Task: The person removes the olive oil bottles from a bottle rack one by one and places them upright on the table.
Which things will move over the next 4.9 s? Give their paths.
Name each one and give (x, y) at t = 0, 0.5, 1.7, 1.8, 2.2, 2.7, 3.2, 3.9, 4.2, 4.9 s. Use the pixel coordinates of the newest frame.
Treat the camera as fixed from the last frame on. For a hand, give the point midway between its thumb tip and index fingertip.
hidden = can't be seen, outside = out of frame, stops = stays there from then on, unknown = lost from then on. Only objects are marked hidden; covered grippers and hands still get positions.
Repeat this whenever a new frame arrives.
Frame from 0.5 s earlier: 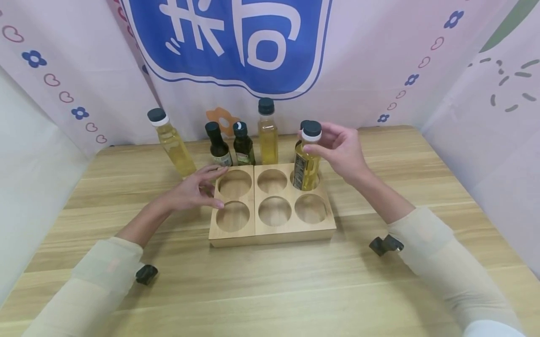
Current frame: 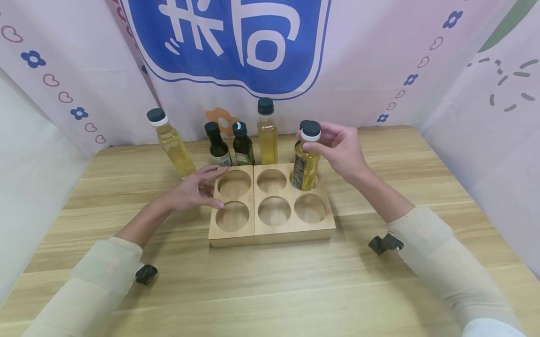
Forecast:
clear olive oil bottle with black label: (306, 157) (307, 156) (310, 152) (311, 150) (315, 146) (322, 139) (332, 136) (342, 134) (343, 134) (337, 139)
right hand: (296, 137) (295, 136) (300, 123) (301, 121) (308, 114) (317, 107) (326, 102) (336, 100) (336, 102) (329, 109)

